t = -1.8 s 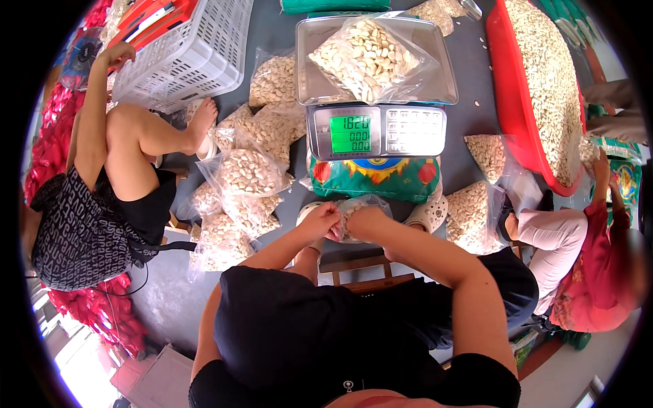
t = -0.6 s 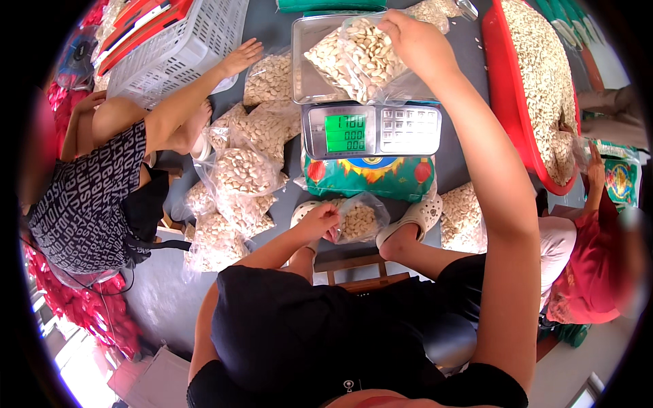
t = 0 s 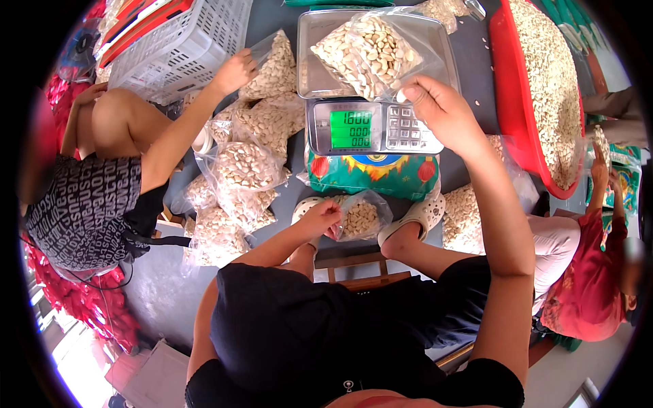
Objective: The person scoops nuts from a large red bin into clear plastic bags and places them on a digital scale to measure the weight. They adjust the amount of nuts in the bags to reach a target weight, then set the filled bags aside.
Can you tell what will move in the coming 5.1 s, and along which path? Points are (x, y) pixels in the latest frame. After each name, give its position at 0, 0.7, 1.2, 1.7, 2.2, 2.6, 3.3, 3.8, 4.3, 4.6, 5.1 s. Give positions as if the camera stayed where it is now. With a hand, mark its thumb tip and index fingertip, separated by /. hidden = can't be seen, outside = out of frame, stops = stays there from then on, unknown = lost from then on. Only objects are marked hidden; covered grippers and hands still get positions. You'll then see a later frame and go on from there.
clear plastic bag of nuts: (367, 56) (366, 55) (382, 54) (246, 155) (213, 199) (220, 203) (225, 209) stops
clear plastic bag of nuts: hidden hidden hidden hidden hidden (467, 169) (458, 166) (478, 152) (445, 34) (360, 50) (367, 62)
left hand: (340, 215)/(341, 214) (331, 213)/(329, 205) (357, 38)/(349, 29) (144, 111)/(163, 110) (188, 210)/(196, 212) (179, 201)/(185, 205) (227, 165)/(224, 179) (249, 164)/(247, 162) (301, 168)/(301, 167) (337, 116)/(334, 96) (393, 49)/(379, 30)
right hand: (404, 91)/(402, 97) (369, 206)/(377, 203) (422, 55)/(442, 61) (294, 130)/(301, 147) (237, 229)/(255, 238) (242, 228)/(257, 229) (468, 167)/(465, 182) (500, 146)/(498, 149) (467, 34)/(468, 37) (391, 52)/(395, 73) (389, 30)/(390, 44)

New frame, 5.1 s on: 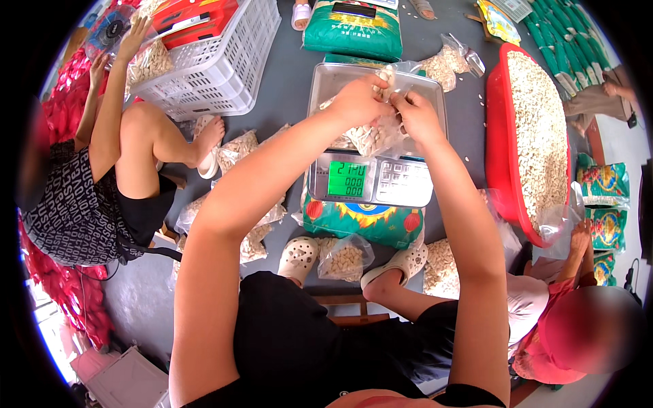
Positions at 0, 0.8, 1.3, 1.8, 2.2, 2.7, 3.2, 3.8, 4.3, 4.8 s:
clear plastic bag of nuts: (369, 120) (375, 103) (365, 112) (370, 111) (376, 111) (377, 111) (377, 111) (377, 111) (367, 108) (375, 108)
left hand: (393, 110)/(384, 91) (331, 72)/(343, 67) (345, 100)/(355, 88) (320, 191)/(328, 181) (335, 258)/(324, 237) (333, 247)/(331, 242) (325, 247)/(325, 246) (325, 257)/(331, 259) (327, 258)/(332, 260) (329, 261)/(333, 261)
right hand: (392, 92)/(391, 105) (440, 83)/(444, 84) (390, 102)/(389, 100) (376, 103)/(373, 81) (387, 84)/(389, 75) (359, 221)/(362, 217) (324, 273)/(324, 268) (394, 223)/(398, 223) (371, 105)/(376, 83) (389, 81)/(393, 73)

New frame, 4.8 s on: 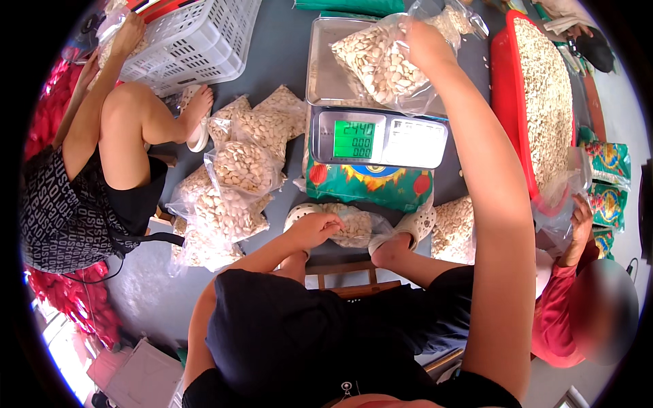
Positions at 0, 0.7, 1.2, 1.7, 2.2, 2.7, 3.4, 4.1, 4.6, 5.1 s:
left hand: (337, 229)/(340, 228) (328, 230)/(338, 213) (325, 230)/(337, 215) (330, 226)/(337, 217) (330, 227)/(337, 216) (327, 225)/(335, 213) (330, 227)/(338, 218) stops
right hand: (398, 35)/(401, 28) (338, 231)/(338, 228) (402, 147)/(398, 144) (385, 64)/(391, 61) (412, 92)/(409, 95) (345, 226)/(346, 219) (402, 56)/(401, 51) (394, 152)/(389, 149) (406, 106)/(407, 102) (395, 53)/(393, 43)

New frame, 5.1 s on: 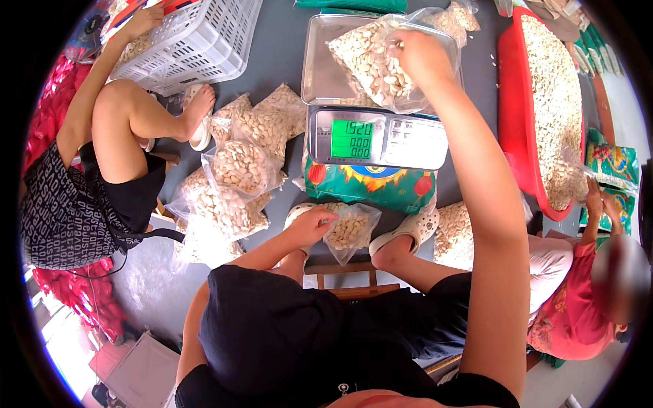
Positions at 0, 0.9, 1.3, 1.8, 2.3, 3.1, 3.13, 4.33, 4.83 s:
clear plastic bag of nuts: (375, 61) (382, 59) (376, 57) (384, 60) (396, 72) (252, 177) (251, 172) (222, 195) (222, 195)
left hand: (330, 227)/(337, 220) (329, 222)/(338, 216) (328, 226)/(337, 219) (323, 217)/(334, 207) (400, 60)/(355, 5) (164, 100)/(185, 84) (160, 99)/(181, 83) (296, 190)/(303, 187) (340, 221)/(345, 218)
right hand: (395, 49)/(392, 39) (425, 79)/(426, 78) (402, 51)/(400, 49) (441, 50)/(449, 43) (426, 49)/(460, 48) (346, 110)/(310, 99) (331, 109)/(297, 99) (512, 147)/(509, 146) (470, 224)/(491, 233)

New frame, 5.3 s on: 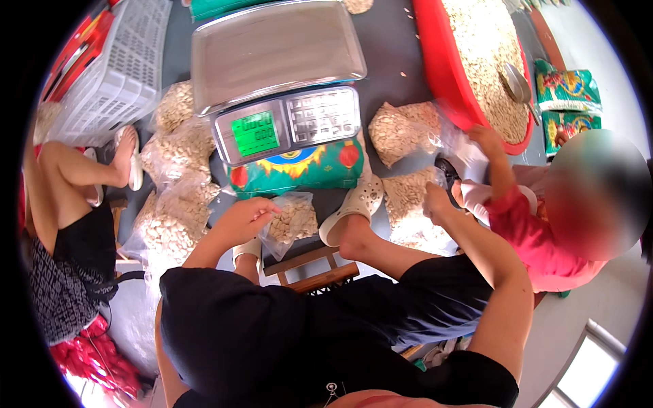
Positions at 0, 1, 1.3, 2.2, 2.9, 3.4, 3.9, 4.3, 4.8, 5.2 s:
clear plastic bag of nuts: (410, 202) (263, 54) (267, 53) (274, 52) (270, 58) (268, 52) (279, 41) stops
left hand: (271, 217)/(277, 212) (217, 165)/(223, 154) (263, 4)/outside (257, 22)/(274, 9) (235, 37)/(239, 10) (221, 183)/(226, 156) (264, 224)/(261, 219) (271, 219)/(269, 206) (261, 221)/(259, 219) (262, 222)/(264, 204)
right hand: (433, 178)/(432, 183) (328, 5)/(313, 25) (325, 3)/(318, 21) (310, 5)/(309, 9) (253, 44)/(262, 22) (257, 22)/(259, 17) (265, 8)/outside (289, 210)/(285, 201) (284, 233)/(282, 226) (321, 215)/(319, 211)

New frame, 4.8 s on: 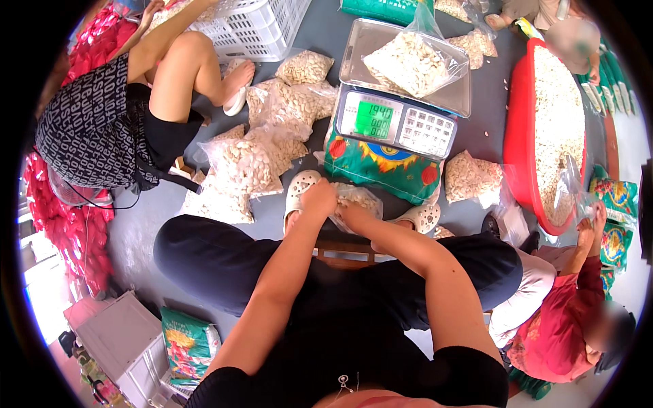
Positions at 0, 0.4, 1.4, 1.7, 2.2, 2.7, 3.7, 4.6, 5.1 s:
partly filled clear bag of nuts: (356, 207) (360, 199) (364, 197) (366, 198) (366, 197) (358, 200) (363, 198) stops
left hand: (332, 194)/(329, 193) (335, 194)/(342, 181) (351, 197)/(357, 181) (350, 195)/(354, 179) (344, 194)/(348, 175) (342, 195)/(349, 179) (349, 195)/(356, 179) stops
right hand: (343, 216)/(342, 211) (388, 210)/(386, 208) (406, 59)/(408, 48) (412, 37)/(416, 30) (372, 156)/(376, 157) (383, 174)/(386, 174) (422, 41)/(428, 40) (434, 39)/(435, 38) (434, 22)/(433, 22)

